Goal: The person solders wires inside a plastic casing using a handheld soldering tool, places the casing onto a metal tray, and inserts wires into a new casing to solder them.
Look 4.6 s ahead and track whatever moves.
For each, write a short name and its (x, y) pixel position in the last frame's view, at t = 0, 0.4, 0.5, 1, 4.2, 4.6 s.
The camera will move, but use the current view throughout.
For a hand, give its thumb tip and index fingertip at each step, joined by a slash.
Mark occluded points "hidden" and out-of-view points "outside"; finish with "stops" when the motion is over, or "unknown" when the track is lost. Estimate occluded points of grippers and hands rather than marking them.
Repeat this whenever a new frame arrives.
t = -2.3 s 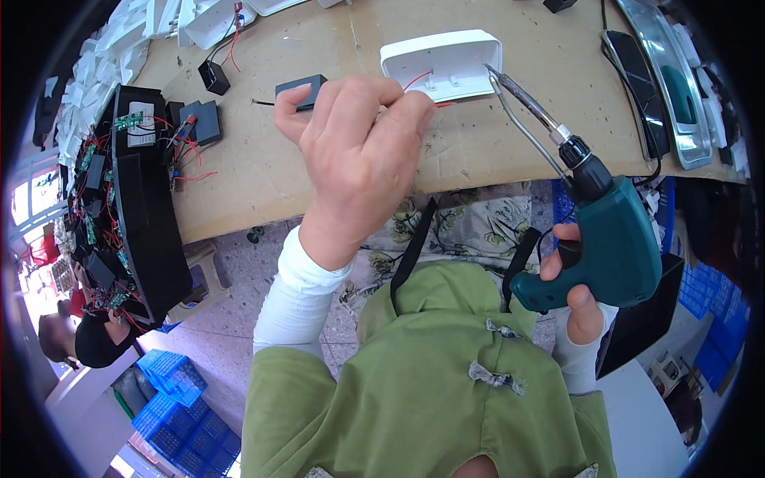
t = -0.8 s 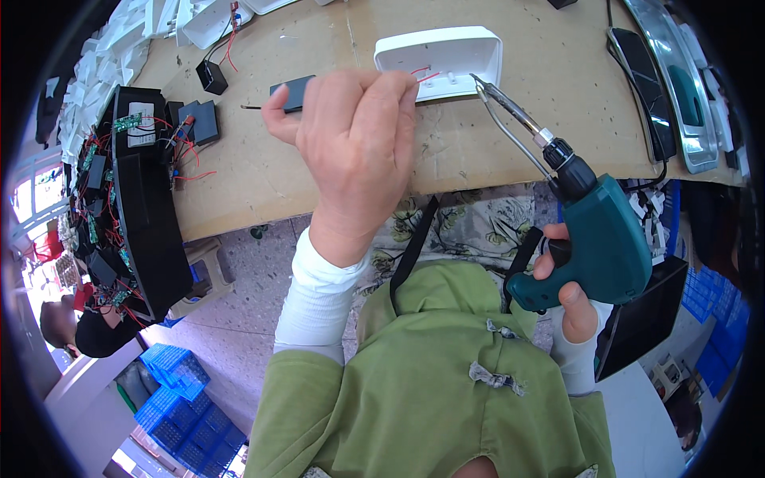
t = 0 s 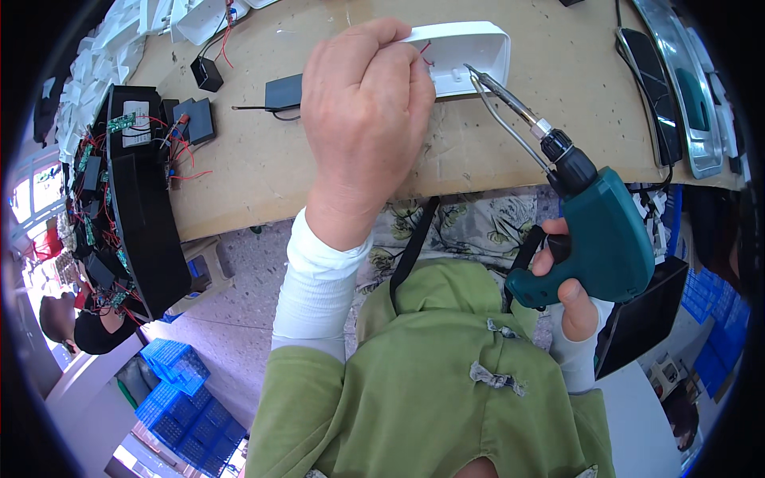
green soldering gun: (602, 227) (603, 220) (602, 217) (596, 196) (591, 186) (594, 186)
right hand: (561, 282)/(565, 210) (562, 277)/(567, 201) (561, 275)/(565, 199) (556, 255)/(561, 180) (543, 254)/(559, 180) (548, 254)/(562, 179)

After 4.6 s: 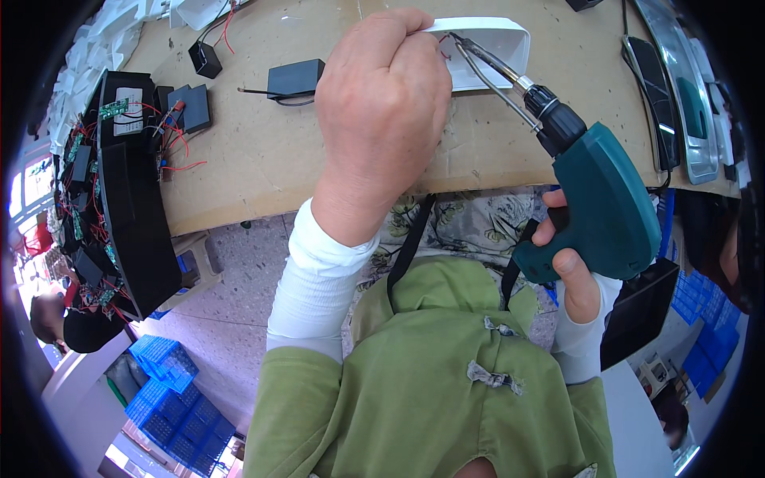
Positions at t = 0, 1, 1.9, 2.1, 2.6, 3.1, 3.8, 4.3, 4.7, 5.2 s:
green soldering gun: (600, 189) (617, 227) (626, 234) (626, 233) (627, 237) (636, 236) (673, 244) (680, 239) (682, 239) (682, 246)
white plastic casing: (467, 54) (463, 46) (462, 42) (460, 40) (460, 42) (462, 54) hidden (640, 7) stops
white plastic casing: hidden hidden hidden hidden hidden hidden outside outside outside (454, 43)
black module with circuit board and red wires: (295, 79) (293, 80) (290, 82) (289, 81) (290, 82) (283, 80) outside outside stops
left hand: (430, 49)/(436, 43) (418, 41)/(423, 36) (414, 37)/(413, 32) (412, 34)/(413, 31) (411, 36)/(410, 31) (429, 76)/(418, 5) unknown
right hand: (554, 254)/(567, 180) (576, 284)/(575, 207) (587, 292)/(583, 212) (586, 291)/(580, 214) (589, 294)/(583, 218) (592, 292)/(595, 209) (657, 272)/(651, 220) (664, 267)/(665, 222) (664, 266)/(665, 217) (662, 277)/(665, 221)

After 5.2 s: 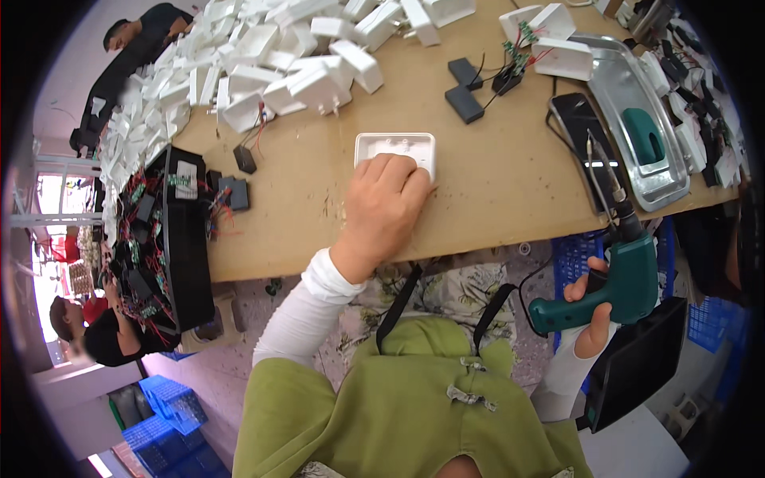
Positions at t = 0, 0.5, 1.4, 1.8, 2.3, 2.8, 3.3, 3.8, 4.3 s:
green soldering gun: (630, 272) (617, 272) (607, 266) (416, 244) (472, 225) (489, 223) (462, 219) (484, 220) (533, 220)
white plastic casing: (396, 158) (408, 174) (399, 177) stops
black module with circuit board and red wires: (244, 159) (244, 159) (273, 175) (316, 229) (380, 302) (358, 231) (376, 228) (305, 245) (306, 243)
left hand: (422, 190)/(416, 184) (433, 221)/(429, 198) (279, 160)/(268, 154) (335, 223)/(323, 214) (378, 279)/(394, 269) (340, 232)/(355, 213) (354, 236)/(368, 203) (398, 235)/(407, 221) (398, 228)/(401, 221)
right hand: (609, 307)/(611, 255) (593, 317)/(593, 259) (580, 324)/(581, 240) (408, 313)/(386, 209) (487, 294)/(418, 212) (465, 281)/(453, 205) (435, 261)/(435, 201) (462, 266)/(449, 202) (519, 257)/(505, 199)

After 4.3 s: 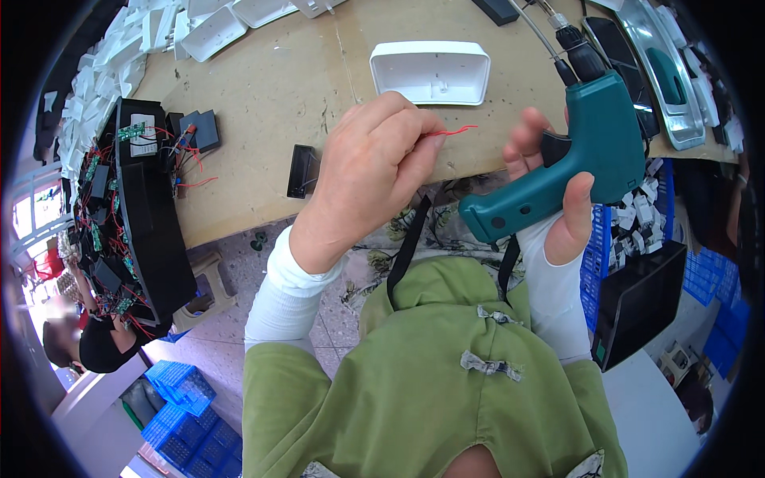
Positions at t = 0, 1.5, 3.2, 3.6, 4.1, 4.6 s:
green soldering gun: (601, 135) (609, 125) (575, 214) stops
black module with circuit board and red wires: (301, 171) (283, 167) (294, 167) stops
left hand: (428, 140)/(432, 131) (412, 141)/(411, 132) (425, 85)/(417, 76) (432, 72)/(429, 64) (420, 81)/(419, 75) (422, 79)/(421, 73)
right hand: (595, 177)/(558, 110) (519, 164)/(547, 96) (534, 263)/(545, 199) (537, 262)/(547, 200) stops

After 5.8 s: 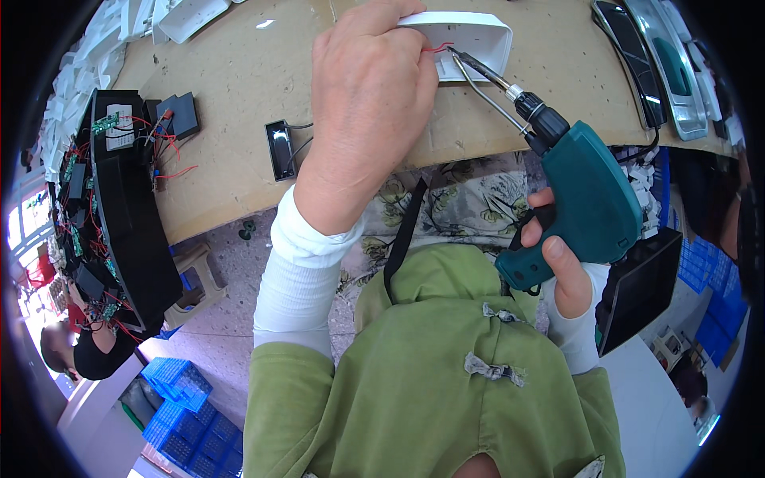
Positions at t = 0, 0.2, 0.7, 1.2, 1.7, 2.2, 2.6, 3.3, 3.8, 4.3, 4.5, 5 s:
green soldering gun: (588, 186) (588, 187) (588, 188) (590, 191) (594, 193) (595, 193) (592, 189) (615, 210) (634, 224) (635, 222) (635, 220) (639, 202)
left hand: (430, 49)/(428, 43) (429, 47)/(428, 42) (431, 47)/(429, 42) (430, 48)/(429, 42) (430, 48)/(429, 42) (430, 47)/(431, 42) (429, 49)/(428, 42) (430, 49)/(432, 43) (434, 55)/(429, 45) (472, 52)/(463, 42) (456, 37)/(452, 29) (430, 56)/(431, 42)
right hand: (548, 238)/(554, 179) (547, 238)/(550, 190) (542, 242)/(550, 194) (545, 245)/(555, 191) (548, 246)/(560, 187) (551, 245)/(563, 189) (547, 244)/(560, 185) (576, 267)/(578, 197) (600, 283)/(590, 205) (600, 276)/(598, 199) (596, 275)/(598, 197) (608, 255)/(596, 183)

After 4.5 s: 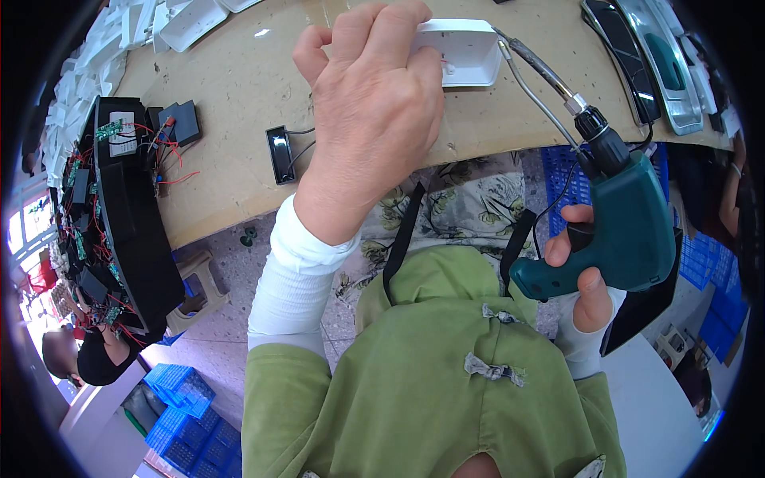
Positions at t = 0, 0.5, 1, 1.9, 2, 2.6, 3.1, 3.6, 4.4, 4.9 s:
green soldering gun: (629, 215) (632, 196) (614, 117) (587, 75) (590, 76) (626, 113) (620, 211) (602, 237) (586, 228) (588, 223)
black module with circuit board and red wires: (281, 155) (279, 153) (281, 154) (284, 151) (283, 153) (279, 154) (274, 137) (284, 149) stops
left hand: (445, 42)/(442, 35) (420, 62)/(421, 48) (424, 80)/(435, 68) (437, 122)/(449, 113) (442, 126)/(453, 115) (415, 86)/(419, 77) (424, 52)/(420, 38) (445, 39)/(435, 32) (434, 42)/(428, 37) (428, 40)/(422, 36)
right hand: (590, 271)/(591, 195) (602, 250)/(590, 181) (539, 155)/(565, 85) (493, 118)/(508, 60) (492, 121)/(505, 63) (558, 144)/(583, 79) (559, 261)/(565, 185) (536, 279)/(547, 215) (533, 266)/(544, 208) (533, 261)/(543, 204)

